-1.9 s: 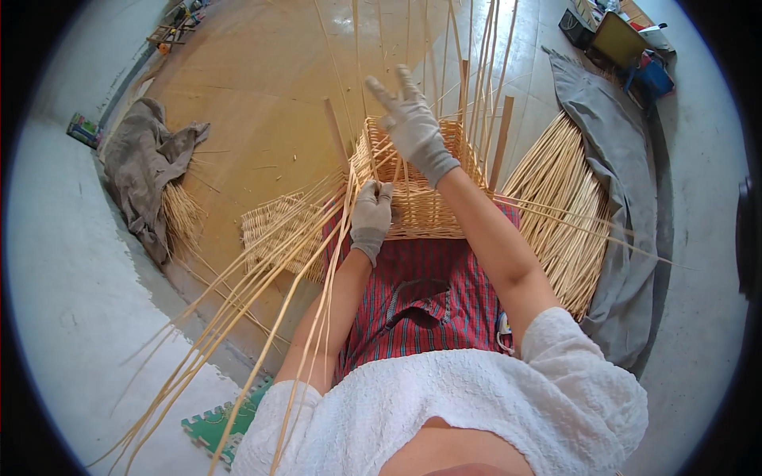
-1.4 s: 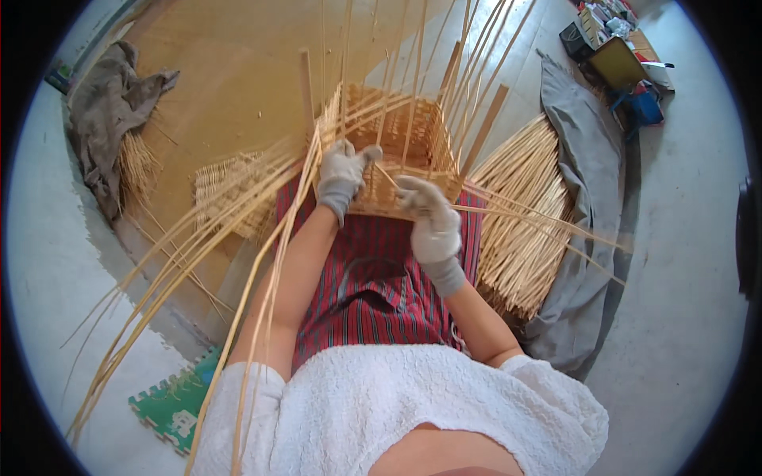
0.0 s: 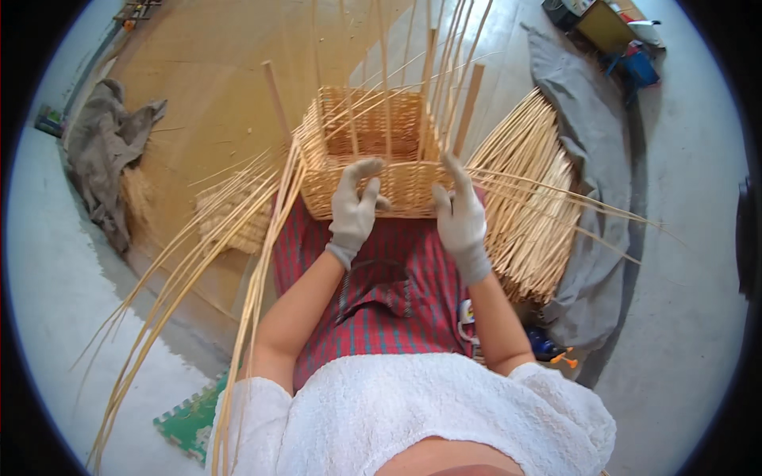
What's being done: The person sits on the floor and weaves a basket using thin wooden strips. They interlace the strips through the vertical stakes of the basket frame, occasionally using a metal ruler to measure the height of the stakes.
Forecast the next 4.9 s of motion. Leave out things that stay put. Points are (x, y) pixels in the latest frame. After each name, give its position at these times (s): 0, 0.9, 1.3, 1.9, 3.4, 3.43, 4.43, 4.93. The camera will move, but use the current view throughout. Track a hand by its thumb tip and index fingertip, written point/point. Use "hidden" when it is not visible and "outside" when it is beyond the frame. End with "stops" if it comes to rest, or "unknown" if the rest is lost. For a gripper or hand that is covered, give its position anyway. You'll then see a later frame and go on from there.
left hand: (374, 172)/(374, 171) (272, 237)/(265, 222) (222, 208)/(243, 192) (334, 170)/(308, 148) (381, 152)/(376, 164) (380, 147)/(377, 161) (435, 150)/(424, 156) (323, 181)/(305, 170)
right hand: (437, 193)/(449, 159) (280, 344)/(277, 323) (429, 156)/(411, 164) (428, 156)/(426, 150) (417, 118)/(416, 102) (405, 101)/(400, 84) (473, 96)/(485, 56) (420, 174)/(421, 159)

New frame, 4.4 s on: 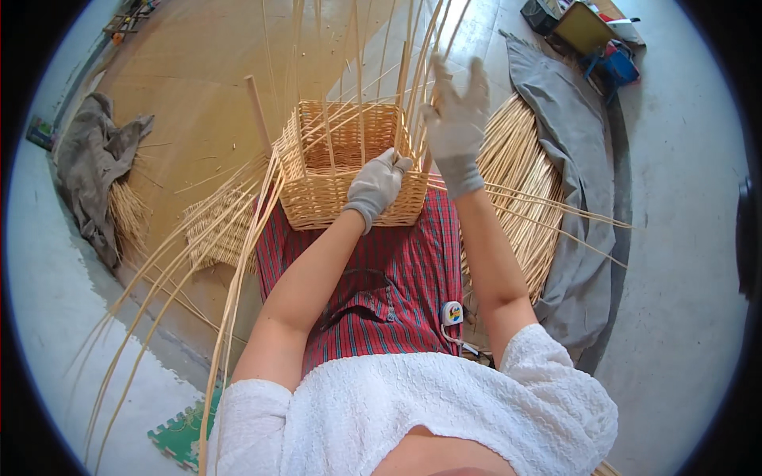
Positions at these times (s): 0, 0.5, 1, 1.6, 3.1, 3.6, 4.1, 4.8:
woven wicker basket: (350, 164) (351, 164) (348, 164) (350, 159) (339, 165) (334, 165) (338, 166) (347, 172)
left hand: (408, 161)/(398, 168) (301, 196)/(284, 186) (271, 214)/(271, 197) (264, 211)/(267, 199) (332, 163)/(334, 166) (372, 157)/(365, 157) (383, 167)/(378, 171) (264, 219)/(251, 193)
right hand: (441, 105)/(450, 65) (393, 185)/(394, 170) (293, 288)/(266, 282) (255, 260)/(235, 251) (417, 164)/(415, 149) (421, 155)/(431, 140) (423, 198)/(429, 175) (274, 339)/(269, 317)

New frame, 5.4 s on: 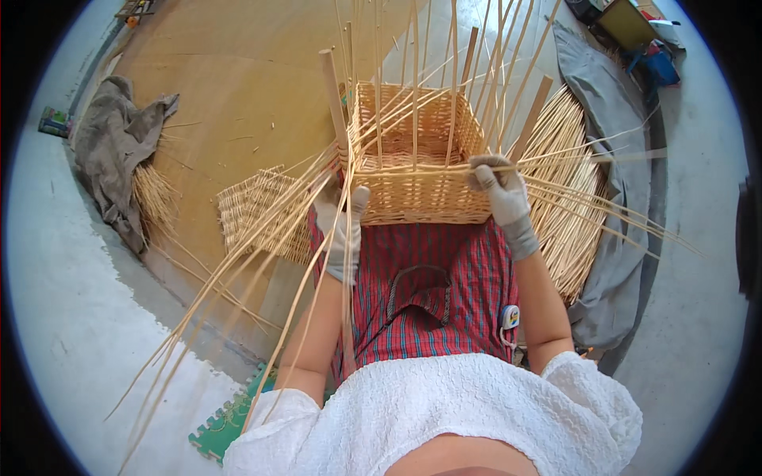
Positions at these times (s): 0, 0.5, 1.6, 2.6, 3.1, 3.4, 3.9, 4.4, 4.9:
woven wicker basket: (417, 155) (410, 148) (419, 154) (423, 155) (418, 160) (425, 163) (421, 160) (428, 154) (433, 152)
left hand: (365, 193)/(336, 163) (379, 186)/(356, 129) (387, 192)/(372, 177) (475, 156)/(467, 145) (494, 182)/(498, 137) (508, 180)/(510, 156) (520, 53)/(512, 57) (396, 187)/(389, 168) (360, 198)/(344, 170)
right hand: (480, 166)/(474, 159) (475, 157)/(472, 158) (494, 167)/(495, 162) (536, 109)/(542, 81) (582, 158)/(576, 143) (503, 165)/(505, 138) (479, 153)/(497, 155) (505, 146)/(517, 142) (359, 87)/(410, 100)

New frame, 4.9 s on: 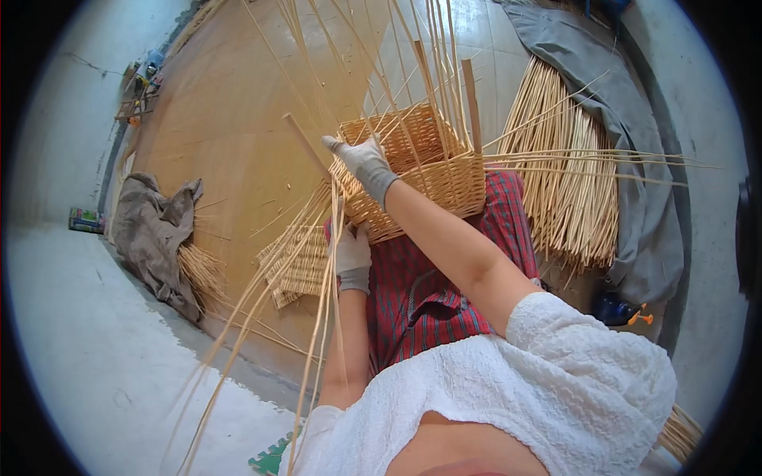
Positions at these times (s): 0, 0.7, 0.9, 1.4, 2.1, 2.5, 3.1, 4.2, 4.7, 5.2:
woven wicker basket: (411, 169) (417, 172) (412, 173) (400, 173) (400, 178) (395, 177) (397, 175) (382, 184) (391, 182) (397, 178)
left hand: (364, 229)/(344, 210) (363, 226)/(337, 216) (361, 226)/(332, 216) (373, 211)/(366, 192) (379, 171)/(382, 185) (412, 166)/(408, 163) (423, 171)/(413, 166) (313, 247)/(313, 227) (334, 232)/(328, 205) (366, 206)/(346, 178)
right hand: (324, 140)/(376, 133) (272, 137)/(282, 114) (342, 159)/(334, 145) (441, 172)/(439, 167) (451, 160)/(444, 153) (477, 155)/(476, 144) (456, 182)/(455, 148) (327, 288)/(309, 274) (335, 292)/(335, 282) (453, 171)/(447, 168)

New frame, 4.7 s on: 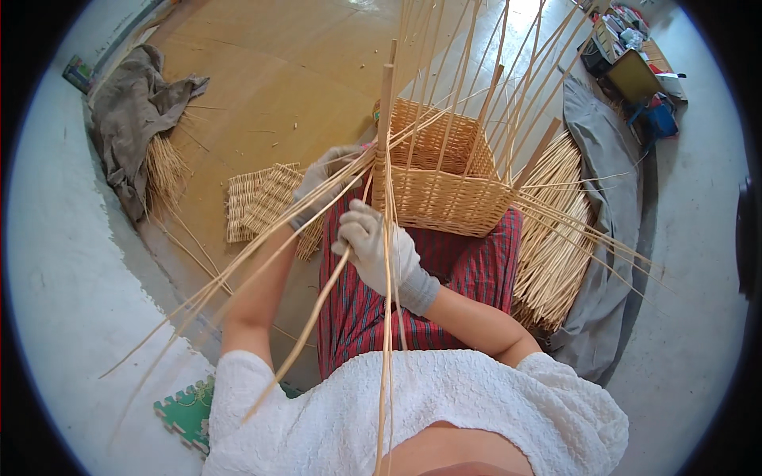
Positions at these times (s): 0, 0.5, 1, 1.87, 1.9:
left hand: (361, 187)/(366, 159) (399, 179)/(393, 144) (398, 162)/(382, 137) (445, 167)/(442, 167) (447, 166)/(444, 166)
right hand: (340, 248)/(348, 237) (487, 191)/(483, 186) (485, 124)/(500, 94) (493, 126)/(505, 101) (501, 146)/(510, 125)

